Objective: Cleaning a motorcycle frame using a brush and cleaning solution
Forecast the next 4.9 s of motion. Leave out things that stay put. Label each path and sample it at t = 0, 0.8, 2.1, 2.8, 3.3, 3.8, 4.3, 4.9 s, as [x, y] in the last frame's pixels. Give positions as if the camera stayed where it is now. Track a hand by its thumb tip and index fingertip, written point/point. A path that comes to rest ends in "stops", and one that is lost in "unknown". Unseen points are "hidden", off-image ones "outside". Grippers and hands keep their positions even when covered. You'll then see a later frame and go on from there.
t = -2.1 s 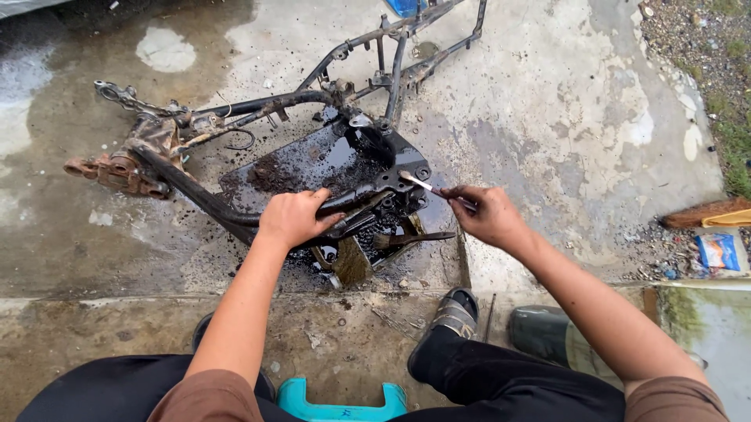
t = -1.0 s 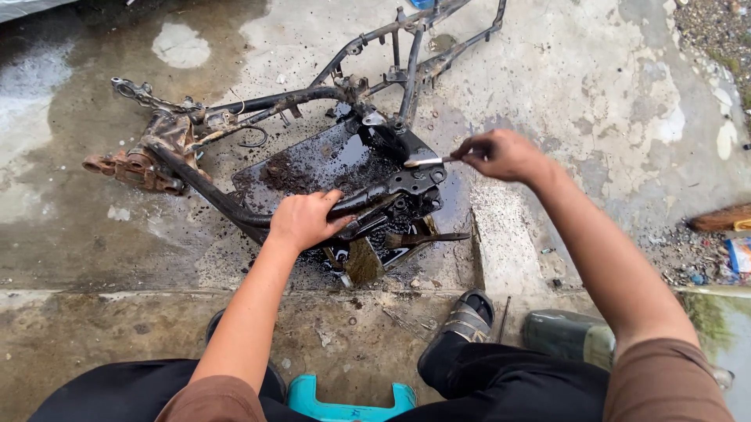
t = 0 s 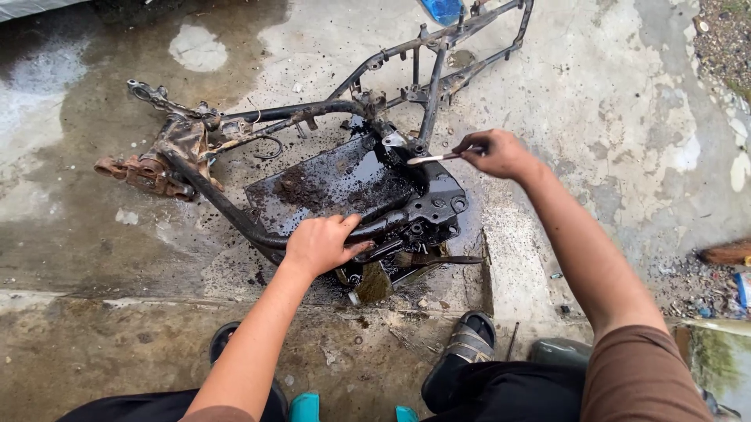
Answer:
white and maroon toothbrush: [446, 156] [445, 155] [484, 193] [489, 195] [490, 202] [468, 204] [458, 202] [475, 215]
right hand: [461, 158]/[455, 155] [458, 159]/[456, 155] [494, 195]/[494, 193] [504, 201]/[501, 198] [511, 206]/[508, 199] [489, 208]/[484, 203] [481, 207]/[474, 203] [493, 213]/[487, 212]

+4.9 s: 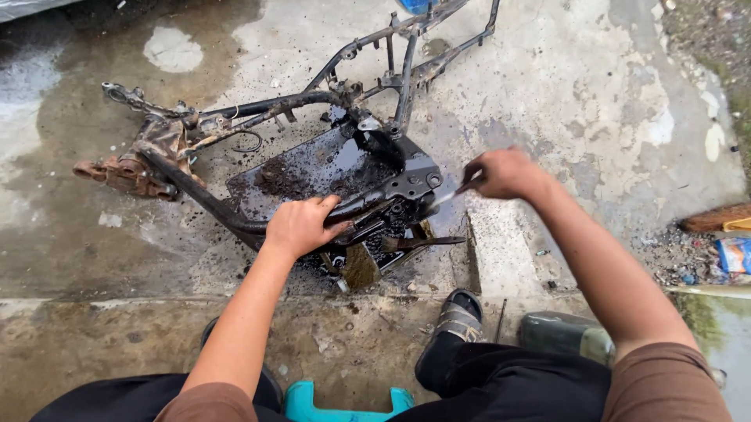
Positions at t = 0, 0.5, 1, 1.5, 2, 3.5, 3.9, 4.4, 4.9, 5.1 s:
white and maroon toothbrush: [453, 193] [433, 170] [421, 169] [424, 149] [437, 124] [413, 134] [408, 127] [403, 121] [406, 117] [405, 115]
right hand: [470, 190]/[465, 190] [451, 176]/[449, 168] [436, 170]/[435, 167] [442, 147]/[442, 143] [459, 125]/[459, 119] [434, 136]/[432, 135] [425, 131]/[425, 129] [419, 117]/[419, 115] [421, 112]/[418, 104] [418, 112]/[417, 105]

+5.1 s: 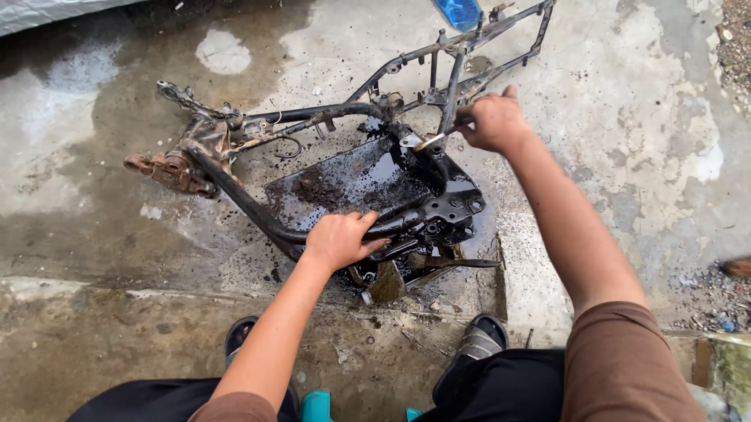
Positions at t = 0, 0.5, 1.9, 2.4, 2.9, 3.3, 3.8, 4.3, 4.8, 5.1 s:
white and maroon toothbrush: [446, 135] [441, 143] [471, 152] [461, 143] [471, 180] [471, 186] [474, 194] [488, 215] [474, 196] [483, 210]
right hand: [460, 133]/[459, 126] [455, 141]/[455, 137] [487, 151]/[487, 147] [475, 148]/[476, 143] [479, 187]/[479, 188] [475, 191]/[475, 192] [479, 200]/[476, 202] [497, 228]/[496, 228] [477, 198]/[477, 200] [491, 219]/[491, 221]

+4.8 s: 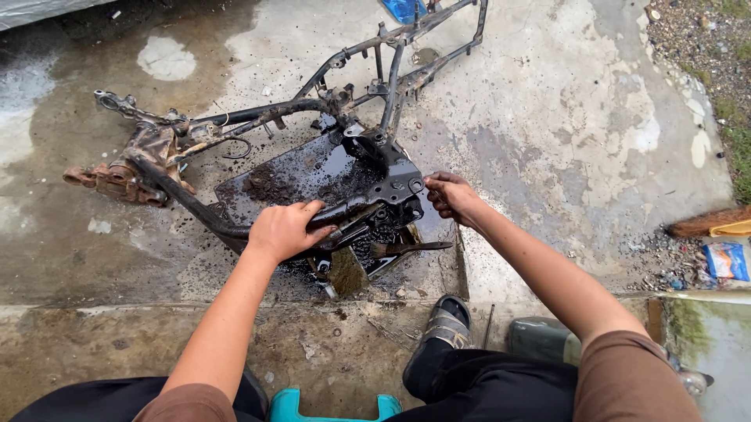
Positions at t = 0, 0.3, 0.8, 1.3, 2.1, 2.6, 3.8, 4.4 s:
white and maroon toothbrush: [421, 178] [431, 191] [435, 182] [448, 197] [452, 186] [476, 177] [434, 222] [438, 195]
right hand: [424, 180]/[426, 182] [438, 198]/[439, 201] [448, 197]/[449, 193] [464, 209]/[464, 202] [464, 201]/[465, 194] [486, 188]/[485, 184] [441, 232]/[440, 229] [452, 206]/[455, 200]

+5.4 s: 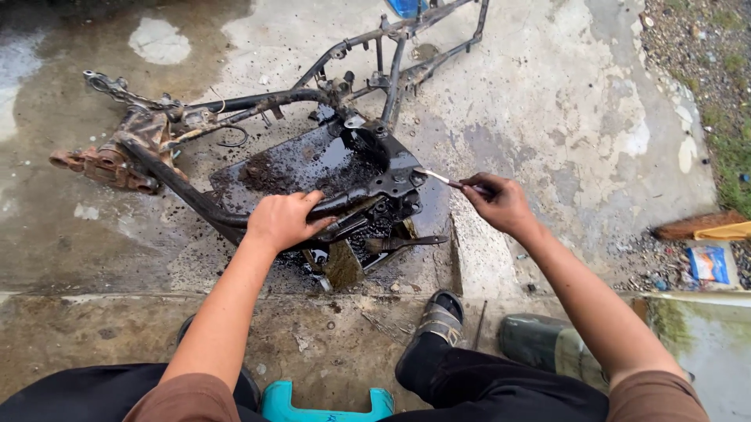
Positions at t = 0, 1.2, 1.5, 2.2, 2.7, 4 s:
black motorcycle frame: [320, 152] [318, 151] [319, 151] [318, 150] [325, 143] [295, 64]
white and maroon toothbrush: [449, 183] [444, 186] [435, 193] [422, 188] [463, 166] [395, 236]
left hand: [329, 220]/[320, 198] [329, 220]/[319, 198] [328, 220]/[319, 197] [329, 217]/[319, 195] [327, 211]/[314, 188] [300, 56]/[272, 8]
right hand: [463, 193]/[463, 188] [458, 200]/[456, 195] [448, 208]/[448, 202] [431, 208]/[432, 201] [473, 182]/[471, 179] [419, 234]/[417, 236]

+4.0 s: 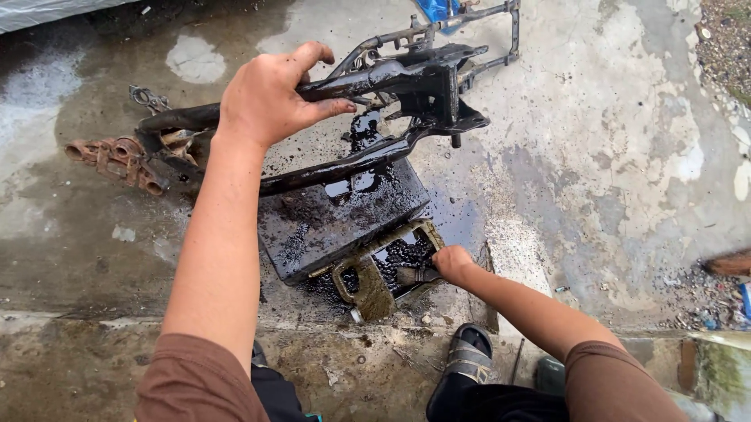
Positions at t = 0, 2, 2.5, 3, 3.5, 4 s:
white and maroon toothbrush: [427, 268] [452, 268] stops
black-handled screwdriver: hidden hidden outside [582, 201] [486, 103] [480, 87]
right hand: [451, 265]/[449, 268] [531, 362]/[536, 370] [514, 384]/[516, 389] [596, 252]/[601, 216] [495, 120]/[499, 97] [488, 109]/[487, 84]

